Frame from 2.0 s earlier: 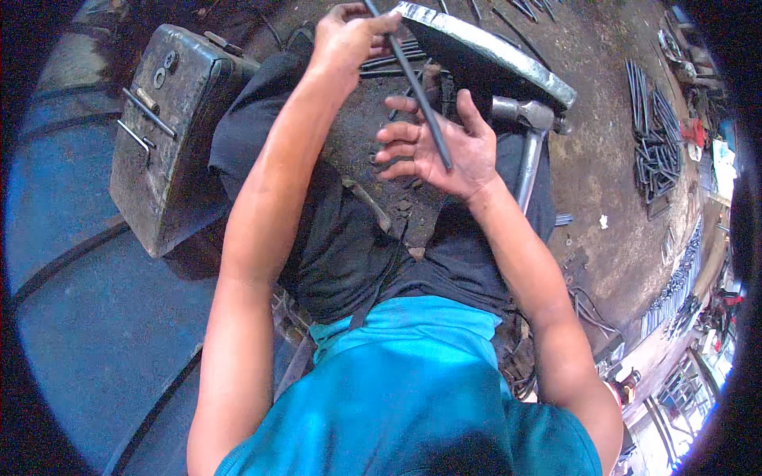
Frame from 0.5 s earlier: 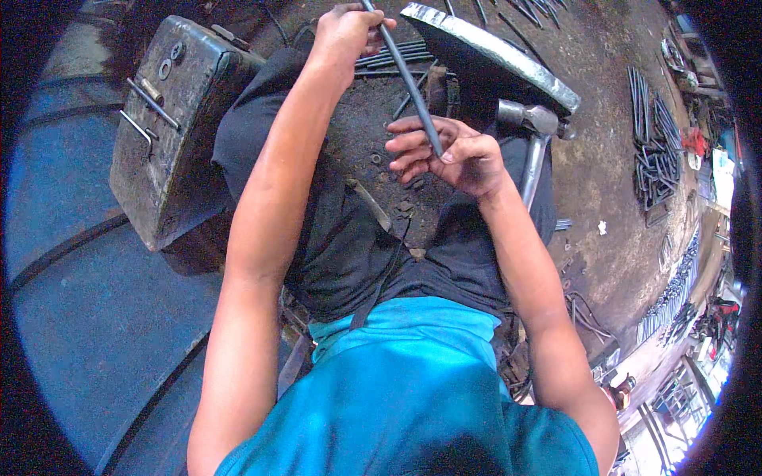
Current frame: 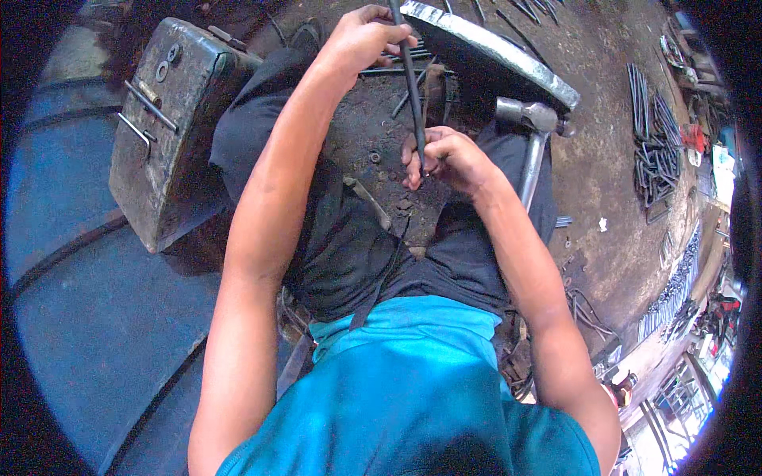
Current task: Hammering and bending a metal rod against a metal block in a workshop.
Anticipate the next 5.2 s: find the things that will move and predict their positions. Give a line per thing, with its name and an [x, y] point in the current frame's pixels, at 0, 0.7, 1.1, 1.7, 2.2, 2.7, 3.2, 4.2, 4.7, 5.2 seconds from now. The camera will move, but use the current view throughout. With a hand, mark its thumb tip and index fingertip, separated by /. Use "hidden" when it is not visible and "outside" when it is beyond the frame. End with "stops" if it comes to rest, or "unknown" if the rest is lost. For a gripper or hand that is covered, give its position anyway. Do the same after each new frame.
straight steel rod: [412, 86] [431, 97] [427, 95] [425, 96] [434, 136] [449, 133] [452, 128] [432, 99] stops
left hand: [406, 27]/[401, 23] [421, 45]/[417, 36] [395, 12]/outside [392, 8]/outside [424, 58]/[443, 58] [431, 84]/[434, 77] [442, 147]/[427, 129] [399, 114]/[380, 94] [405, 111]/[377, 94] [406, 112]/[375, 98]
right hand: [430, 163]/[404, 157] [433, 143]/[421, 139] [426, 146]/[418, 142] [429, 124]/[417, 145] [481, 88]/[419, 130] [510, 81]/[470, 110] [534, 90]/[503, 99] [558, 93]/[505, 49] unknown

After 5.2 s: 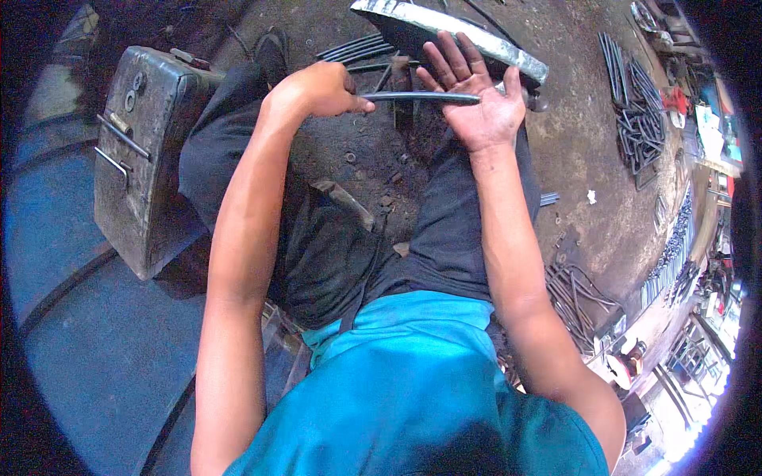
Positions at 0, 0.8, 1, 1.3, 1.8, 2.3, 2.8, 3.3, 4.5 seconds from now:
straight steel rod: [395, 95] [396, 92] [398, 90] [400, 88] [400, 87] [400, 76] [333, 15] hidden [330, 10]
left hand: [371, 108]/[340, 98] [370, 99]/[343, 104] [371, 95]/[347, 100] [374, 92]/[347, 98] [374, 89]/[351, 94] [373, 77]/[349, 92] [323, 26]/[318, 24] outside [400, 64]/[401, 54]
right hand: [524, 67]/[461, 35] [518, 63]/[453, 39] [518, 63]/[454, 39] [517, 62]/[453, 40] [516, 62]/[453, 43] [517, 59]/[454, 39] [499, 56]/[436, 45] [493, 59]/[431, 51] [571, 114]/[530, 90]

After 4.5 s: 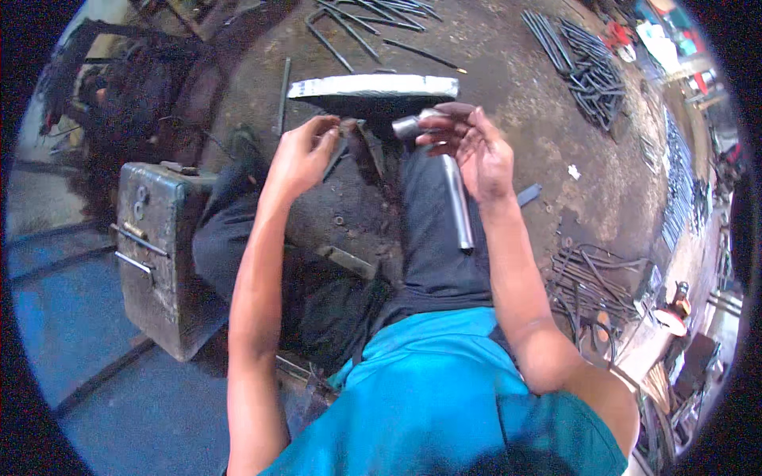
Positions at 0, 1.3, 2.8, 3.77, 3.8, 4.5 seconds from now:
straight steel rod: hidden [497, 215] [500, 209] [339, 162] [339, 164] [343, 186]
left hand: [334, 133]/[334, 124] [490, 177]/[488, 169] [496, 171]/[493, 166] [317, 155]/[341, 148] [318, 156]/[340, 148] [290, 157]/[315, 144]
right hand: [482, 111]/[439, 109] [480, 223]/[479, 231] [490, 216]/[489, 224] [367, 215]/[365, 216] [367, 214]/[365, 217] [370, 196]/[365, 226]

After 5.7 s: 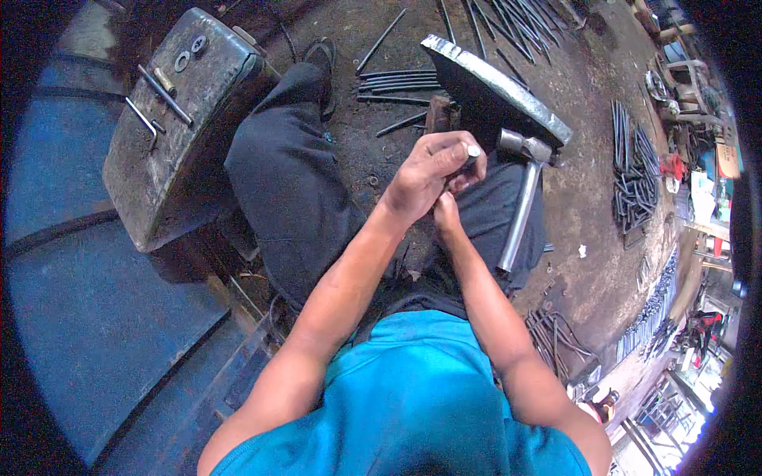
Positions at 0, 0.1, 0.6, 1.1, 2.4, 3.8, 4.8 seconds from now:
straight steel rod: [457, 176] [460, 174] [425, 153] [432, 179] stops
left hand: [462, 147]/[479, 169] [461, 147]/[478, 163] [421, 99]/[437, 100] [425, 112]/[436, 108] [408, 114]/[417, 106] [406, 113]/[413, 109] [410, 112]/[415, 112]
right hand: [441, 179]/[423, 178] [440, 177]/[422, 179] [424, 186]/[412, 207] [432, 192]/[433, 230] [431, 186]/[432, 207] [440, 179]/[430, 203] [446, 177]/[433, 204]

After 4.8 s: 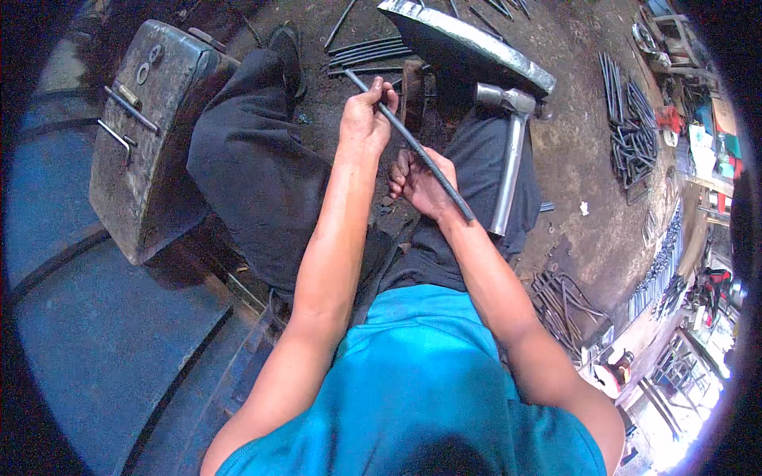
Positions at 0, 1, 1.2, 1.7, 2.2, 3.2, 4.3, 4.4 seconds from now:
straight steel rod: [412, 143] [419, 154] [426, 158] [429, 145] [435, 153] [440, 157] [469, 145] [471, 145]
ball-peen hammer with metal handle: [514, 143] [514, 143] [514, 143] [513, 142] [530, 154] [534, 158] [543, 151] [554, 145]
left hand: [376, 81]/[381, 79] [406, 90]/[420, 98] [427, 97]/[442, 118] [432, 96]/[443, 111] [444, 102]/[452, 119] [447, 107]/[459, 131] [488, 90]/[487, 114] [488, 90]/[487, 113]
right hand: [422, 143]/[411, 172] [426, 142]/[412, 163] [428, 157]/[421, 171] [508, 135]/[535, 129] [525, 148]/[523, 139] [541, 153]/[537, 151] [524, 151]/[531, 152] [532, 145]/[541, 147]

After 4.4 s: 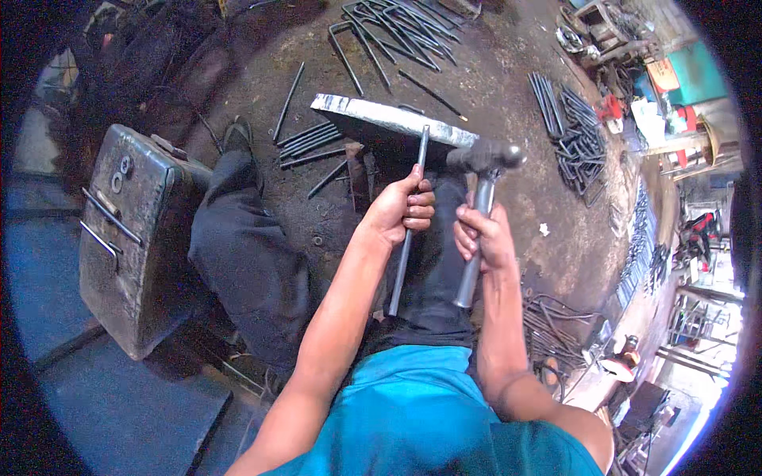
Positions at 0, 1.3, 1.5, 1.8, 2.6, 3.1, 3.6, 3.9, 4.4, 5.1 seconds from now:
straight steel rod: [411, 220] [411, 216] [412, 216] [412, 219] [413, 228] [416, 211] [417, 209] [422, 219] [427, 221] [425, 210]
ball-peen hammer with metal handle: [483, 200] [466, 121] [544, 30] [466, 135] [495, 72] [458, 132] [471, 149] [472, 152] [478, 150] [477, 148]
left hand: [417, 165]/[419, 187] [422, 163]/[422, 187] [421, 164]/[422, 186] [422, 163]/[424, 186] [420, 164]/[421, 189] [422, 156]/[427, 179] [409, 154]/[424, 167] [419, 168]/[430, 183] [425, 176]/[444, 189] [423, 171]/[433, 189]
right hand: [462, 208]/[472, 206] [454, 141]/[466, 128] [515, 63]/[515, 38] [462, 147]/[472, 146] [488, 98]/[500, 87] [456, 152]/[467, 139] [453, 172]/[466, 165] [453, 171]/[466, 170] [457, 166]/[474, 169] [456, 164]/[470, 160]

